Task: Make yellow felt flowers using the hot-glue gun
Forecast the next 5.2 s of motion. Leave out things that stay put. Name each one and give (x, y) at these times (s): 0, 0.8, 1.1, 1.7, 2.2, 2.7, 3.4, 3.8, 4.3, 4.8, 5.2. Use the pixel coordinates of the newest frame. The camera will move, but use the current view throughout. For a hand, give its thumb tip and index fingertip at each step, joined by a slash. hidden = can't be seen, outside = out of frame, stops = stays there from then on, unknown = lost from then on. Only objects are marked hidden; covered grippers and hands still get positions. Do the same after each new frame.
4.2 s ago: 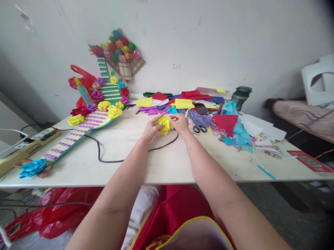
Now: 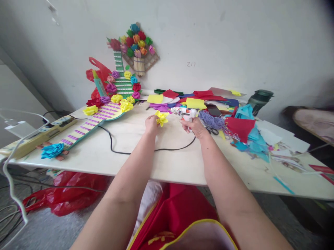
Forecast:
yellow felt flower: (161, 119) (162, 119) (163, 120) (162, 119) (163, 120) (163, 120) (163, 120) (162, 119) (162, 117) (168, 116) (169, 119)
white hot-glue gun: (184, 112) (179, 117) (179, 117) (177, 118) (177, 118) (177, 118) (177, 118) (181, 116) (189, 112) (177, 123) (182, 126)
left hand: (158, 117)/(156, 116) (160, 118)/(158, 116) (160, 119)/(159, 116) (161, 119)/(159, 116) (161, 119)/(160, 116) (161, 119)/(160, 116) (161, 119)/(159, 116) (160, 119)/(158, 115) (161, 117)/(159, 111) (166, 117)/(164, 110) (168, 119)/(167, 112)
right hand: (178, 121)/(184, 126) (172, 124)/(180, 127) (172, 124)/(179, 127) (173, 125)/(176, 126) (174, 125)/(176, 124) (174, 125)/(176, 124) (174, 126)/(177, 123) (176, 124)/(180, 126) (184, 118)/(186, 117) (176, 127)/(177, 121) (187, 120)/(185, 121)

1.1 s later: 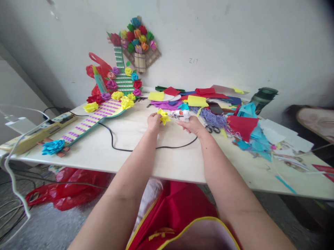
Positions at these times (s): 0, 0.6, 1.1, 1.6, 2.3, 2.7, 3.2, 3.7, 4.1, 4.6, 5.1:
yellow felt flower: (164, 117) (164, 117) (164, 117) (164, 117) (164, 118) (163, 117) (164, 114) (169, 114) (171, 116) (172, 119) (173, 120)
white hot-glue gun: (181, 115) (179, 115) (179, 115) (178, 116) (179, 115) (183, 113) (191, 110) (178, 121) (184, 123) stops
left hand: (161, 116)/(160, 113) (162, 117)/(161, 113) (162, 117)/(161, 114) (162, 117)/(161, 114) (162, 117)/(160, 113) (161, 116)/(159, 112) (162, 115)/(160, 109) (167, 114)/(166, 107) (170, 117)/(168, 109) (172, 119)/(170, 111) (172, 120)/(172, 111)
right hand: (174, 122)/(181, 125) (175, 123)/(178, 124) (175, 123)/(178, 122) (175, 123)/(178, 121) (176, 124)/(178, 121) (177, 122)/(182, 124) (186, 115)/(188, 114) (178, 125)/(178, 119) (189, 118)/(186, 118) (192, 126)/(192, 123) (190, 115)/(188, 118)

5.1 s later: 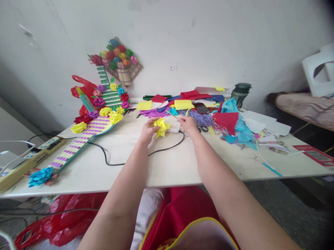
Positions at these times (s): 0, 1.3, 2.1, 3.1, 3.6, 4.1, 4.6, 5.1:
yellow felt flower: (161, 127) (162, 130) (162, 134) stops
thin metal tweezers: (174, 116) (168, 121) (163, 124) stops
left hand: (161, 128)/(160, 119) (161, 128)/(162, 124) (163, 125)/(161, 128) (165, 127)/(164, 129) (165, 128)/(164, 130) (166, 126)/(163, 129) stops
right hand: (178, 119)/(177, 122) (168, 123)/(163, 121) (166, 126)/(160, 124) (165, 125)/(163, 127) stops

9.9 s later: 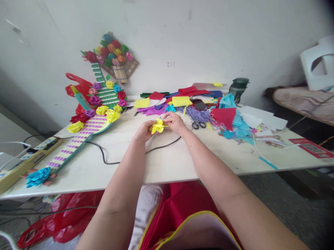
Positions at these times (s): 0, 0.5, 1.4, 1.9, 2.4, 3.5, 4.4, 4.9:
thin metal tweezers: hidden hidden hidden hidden hidden (168, 122) (175, 117) (173, 121)
left hand: (157, 122)/(157, 122) (158, 123)/(157, 123) (160, 123)/(156, 125) (160, 124)/(159, 123) (160, 125)/(158, 122) (156, 124)/(155, 120) (152, 121)/(149, 118) (152, 121)/(150, 118)
right hand: (163, 123)/(161, 123) (165, 124)/(162, 124) (163, 125)/(162, 126) (165, 125)/(163, 125) (166, 124)/(164, 124) (170, 122)/(173, 125) (180, 119)/(179, 120) (176, 121)/(174, 119)

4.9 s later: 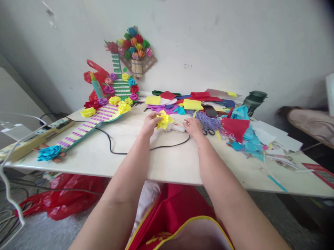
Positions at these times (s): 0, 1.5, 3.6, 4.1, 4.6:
white hot-glue gun: (176, 127) (181, 114) (178, 116) (186, 111) hidden
right hand: (184, 123)/(183, 120) (175, 120)/(180, 123) (172, 124)/(176, 122) (179, 116)/(184, 120) unknown

